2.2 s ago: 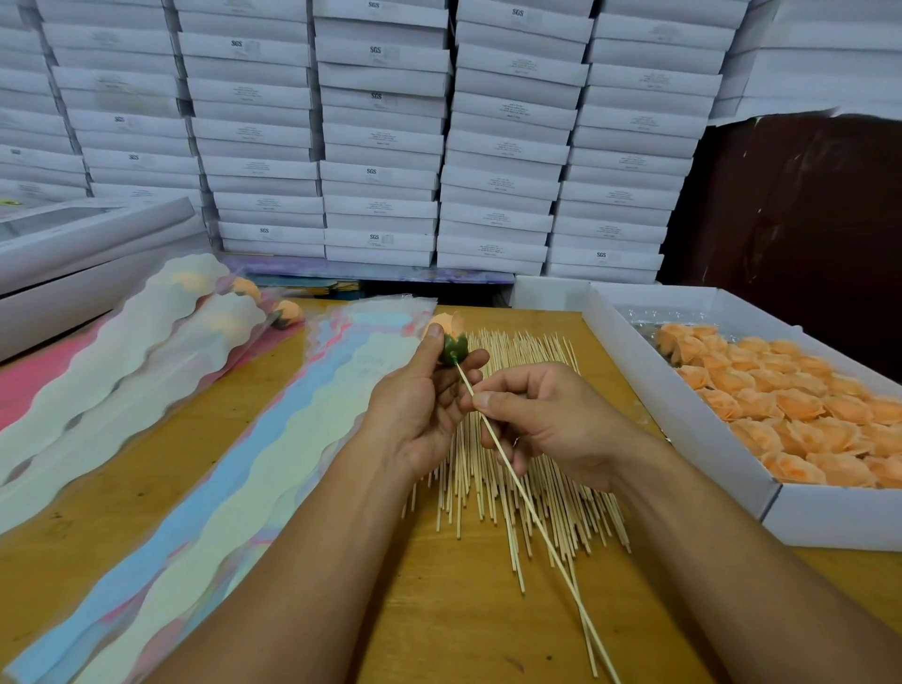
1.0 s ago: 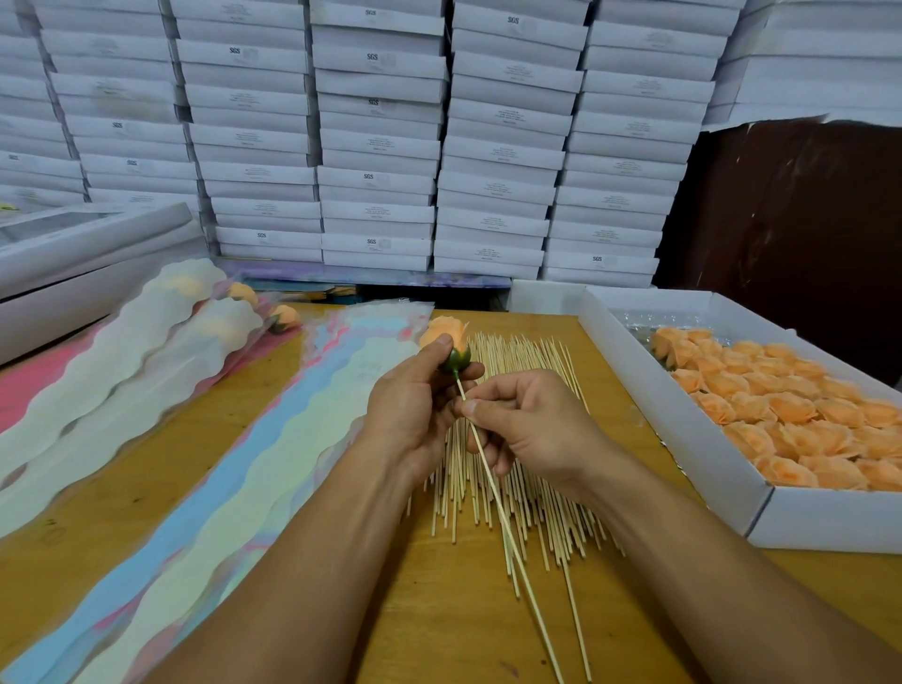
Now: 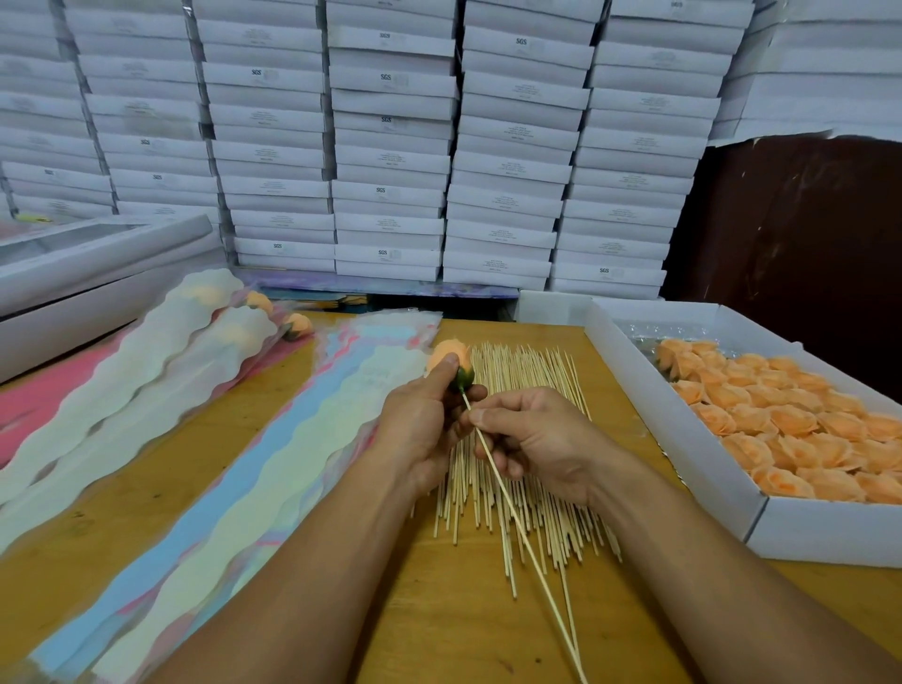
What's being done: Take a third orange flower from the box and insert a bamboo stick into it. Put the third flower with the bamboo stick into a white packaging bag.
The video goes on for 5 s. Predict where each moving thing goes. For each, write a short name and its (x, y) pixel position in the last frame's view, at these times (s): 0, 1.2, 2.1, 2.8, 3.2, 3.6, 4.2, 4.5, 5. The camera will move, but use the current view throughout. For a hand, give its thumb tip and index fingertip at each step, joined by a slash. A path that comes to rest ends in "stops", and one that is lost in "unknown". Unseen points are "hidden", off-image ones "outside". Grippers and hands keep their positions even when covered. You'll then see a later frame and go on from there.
orange flower: (451, 364) (467, 364) (470, 361) (474, 359) (475, 360) (482, 355) (502, 339) (500, 313) (553, 309)
bamboo stick: (519, 525) (510, 505) (508, 496) (513, 499) (516, 497) (532, 488) (543, 481) (561, 418) (485, 365)
white wavy packaging bag: (282, 482) (282, 482) (282, 482) (308, 476) (319, 493) (322, 509) (349, 498) (348, 483) (350, 485)
left hand: (454, 359)/(470, 377) (427, 348)/(432, 381) (380, 361)/(373, 370) (359, 371)/(343, 361) (400, 374)/(392, 382) (404, 394)/(408, 397) (397, 411)/(406, 425) (396, 420)/(407, 421) (384, 437)/(401, 439)
right hand: (467, 419)/(462, 428) (477, 417)/(466, 424) (480, 416)/(471, 423) (481, 414)/(471, 422) (482, 410)/(473, 418) (492, 402)/(479, 409) (507, 376)/(491, 371) (511, 344)/(495, 342) (523, 320)/(509, 322)

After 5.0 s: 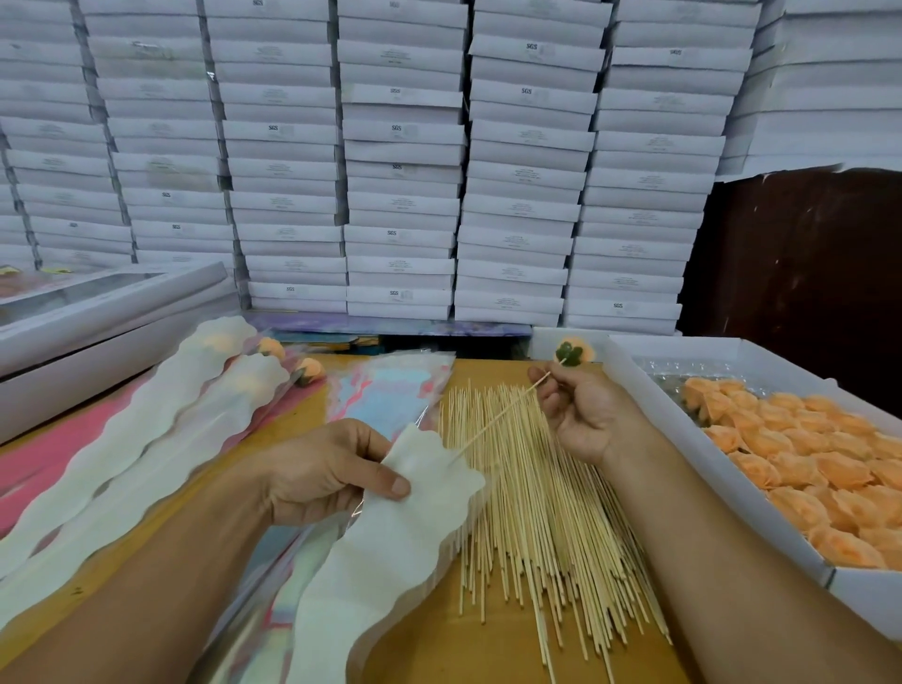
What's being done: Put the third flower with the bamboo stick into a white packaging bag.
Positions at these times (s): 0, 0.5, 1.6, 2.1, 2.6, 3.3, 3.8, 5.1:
orange flower: (574, 353) (600, 341) (513, 289) (518, 294) (540, 298) (545, 292) (536, 288) (441, 334)
bamboo stick: (505, 412) (501, 391) (481, 370) (484, 376) (492, 370) (487, 367) (476, 362) (431, 441)
white wavy packaging bag: (369, 564) (348, 560) (374, 568) (373, 568) (379, 574) (361, 577) (361, 578) (394, 550)
left hand: (403, 499)/(420, 499) (388, 502)/(413, 498) (407, 500)/(429, 502) (406, 501)/(431, 503) (412, 513)/(432, 501) (408, 505)/(426, 503) (401, 501)/(426, 500) (408, 434)/(428, 431)
right hand: (542, 364)/(528, 366) (555, 362)/(549, 363) (498, 320)/(496, 322) (503, 325)/(500, 326) (520, 326)/(516, 324) (521, 318)/(520, 318) (509, 319)/(507, 317) (427, 374)/(422, 387)

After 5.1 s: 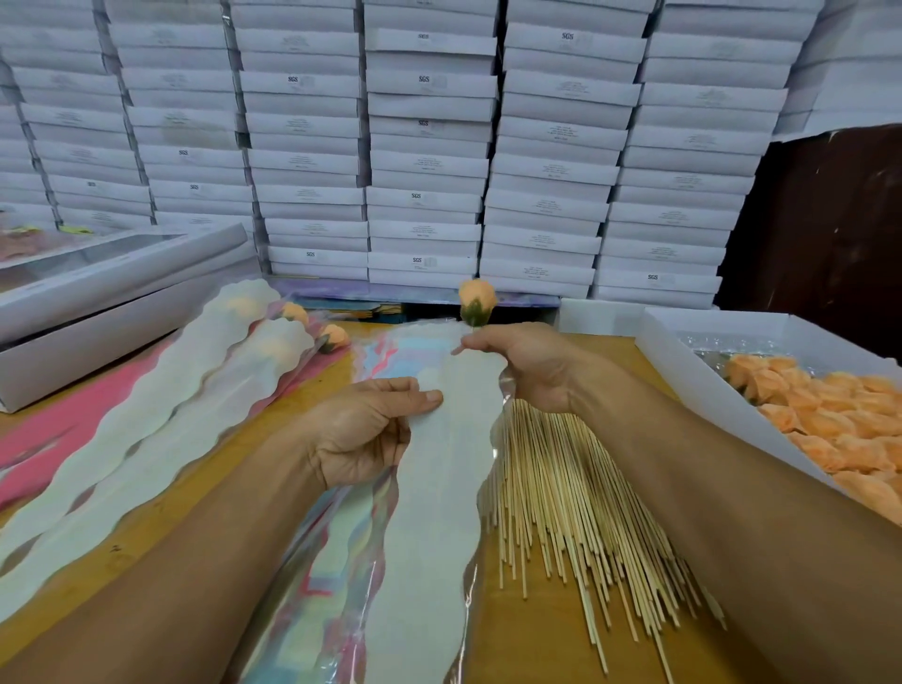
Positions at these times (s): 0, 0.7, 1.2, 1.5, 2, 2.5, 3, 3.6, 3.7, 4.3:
orange flower: (476, 300) (489, 337) (486, 348) (481, 337) (473, 358) (459, 386) (447, 396) (455, 398) (454, 399) (428, 380)
bamboo stick: (464, 412) (451, 454) (466, 470) (460, 467) hidden hidden hidden hidden hidden hidden
white wavy packaging bag: (434, 522) (413, 533) (437, 533) (437, 531) (423, 542) (424, 534) (389, 534) (406, 538) (407, 539) (426, 524)
left hand: (445, 404)/(463, 401) (454, 419)/(471, 404) (450, 400)/(464, 404) (469, 400)/(452, 396) (471, 396)/(487, 417) (457, 369)/(496, 387) (441, 365)/(458, 381) (456, 362)/(469, 386) (457, 371)/(470, 390) (421, 360)/(435, 379)
right hand: (461, 342)/(454, 356) (490, 315)/(476, 340) (485, 334)/(472, 350) (476, 322)/(483, 329) (488, 334)/(474, 351) (514, 305)/(469, 374) (461, 361)/(446, 378) (464, 383)/(462, 372) (468, 381)/(464, 372) (439, 382)/(452, 417)

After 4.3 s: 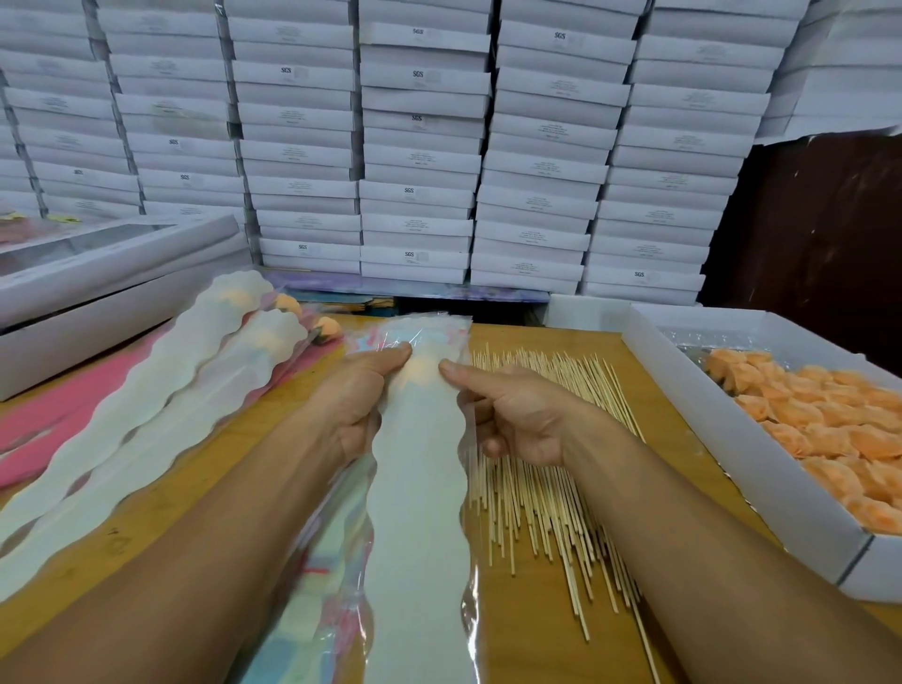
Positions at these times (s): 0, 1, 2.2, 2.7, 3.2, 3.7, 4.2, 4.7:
orange flower: (421, 369) (374, 344) (527, 258) (500, 271) (487, 248) (482, 212) (342, 237) (274, 276)
white wavy packaging bag: (419, 508) (389, 519) (464, 445) (456, 452) (436, 445) (430, 426) (222, 397) (176, 407)
blue wavy packaging bag: hidden hidden hidden hidden hidden (303, 491) (248, 463) (233, 473)
left hand: (414, 351)/(428, 369) (361, 330)/(369, 334) (451, 349)/(451, 404) (471, 413)/(485, 415) (459, 392)/(473, 399) (454, 364)/(463, 367) (286, 360)/(289, 366) (241, 373)/(229, 376)
right hand: (432, 371)/(445, 404) (403, 580)/(396, 591) (462, 425)/(460, 446) (446, 442)/(446, 467) (424, 462)/(417, 476) (421, 462)/(413, 477) (418, 471)/(406, 477) (417, 483)/(406, 476)

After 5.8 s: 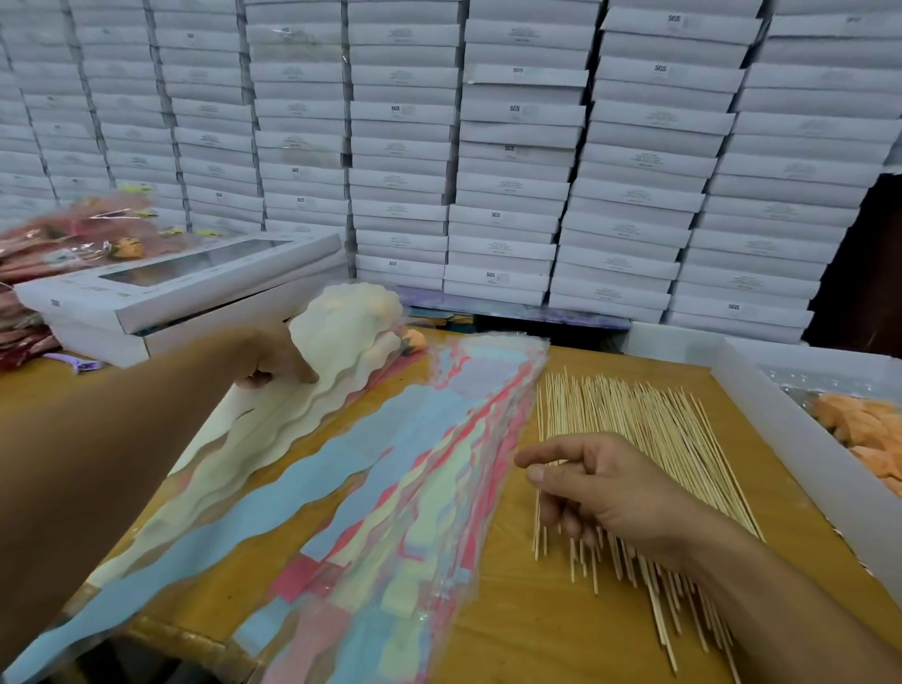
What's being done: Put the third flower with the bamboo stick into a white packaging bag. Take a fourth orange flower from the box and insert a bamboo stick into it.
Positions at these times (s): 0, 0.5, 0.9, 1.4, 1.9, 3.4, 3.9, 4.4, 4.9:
orange flower: (342, 300) (363, 300) (363, 300) (363, 300) (363, 300) hidden hidden hidden hidden
white wavy packaging bag: (261, 420) (310, 385) stops
orange flower: hidden hidden hidden hidden hidden hidden (897, 463) (878, 420) (725, 392)
left hand: (316, 382)/(291, 369) (340, 348)/(313, 323) (520, 384)/(518, 396) (580, 454)/(572, 461) (601, 454)/(584, 462) (592, 447)/(575, 463) (594, 447)/(577, 464) (599, 445)/(582, 463) (635, 432)/(617, 445)
right hand: (526, 472)/(512, 459) (614, 412)/(603, 413) (631, 400)/(622, 400) (637, 396)/(627, 394) (630, 404)/(620, 403) (850, 468)/(867, 465) (849, 459)/(879, 465) (879, 392)/outside (727, 380)/(725, 397)

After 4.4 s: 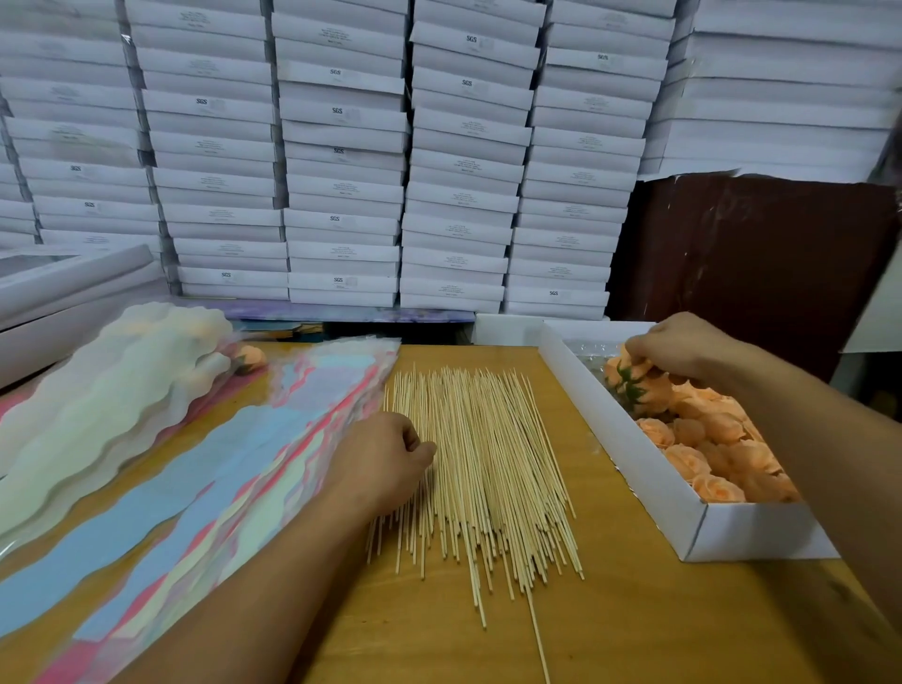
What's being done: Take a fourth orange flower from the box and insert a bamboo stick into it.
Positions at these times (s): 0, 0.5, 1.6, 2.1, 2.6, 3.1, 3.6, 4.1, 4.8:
orange flower: (633, 375) (525, 370) (425, 400) (405, 392) (403, 392) (397, 389) (385, 377) (380, 368) (378, 360)
bamboo stick: hidden hidden hidden hidden hidden (478, 497) (468, 513) (449, 517) (444, 529)
left hand: (431, 436)/(416, 455) (455, 418)/(442, 433) (437, 404)/(428, 419) (416, 397)/(414, 411) (414, 396)/(416, 407) (405, 391)/(411, 406) (390, 378)/(402, 394) (379, 363)/(395, 384) (375, 356)/(396, 369)
right hand: (632, 353)/(647, 366) (524, 359)/(525, 374) (470, 416)/(475, 439) (465, 413)/(468, 412) (473, 413)/(477, 422) (454, 412)/(441, 424) (424, 438)/(417, 445) (430, 468)/(412, 470) (420, 472)/(401, 465)

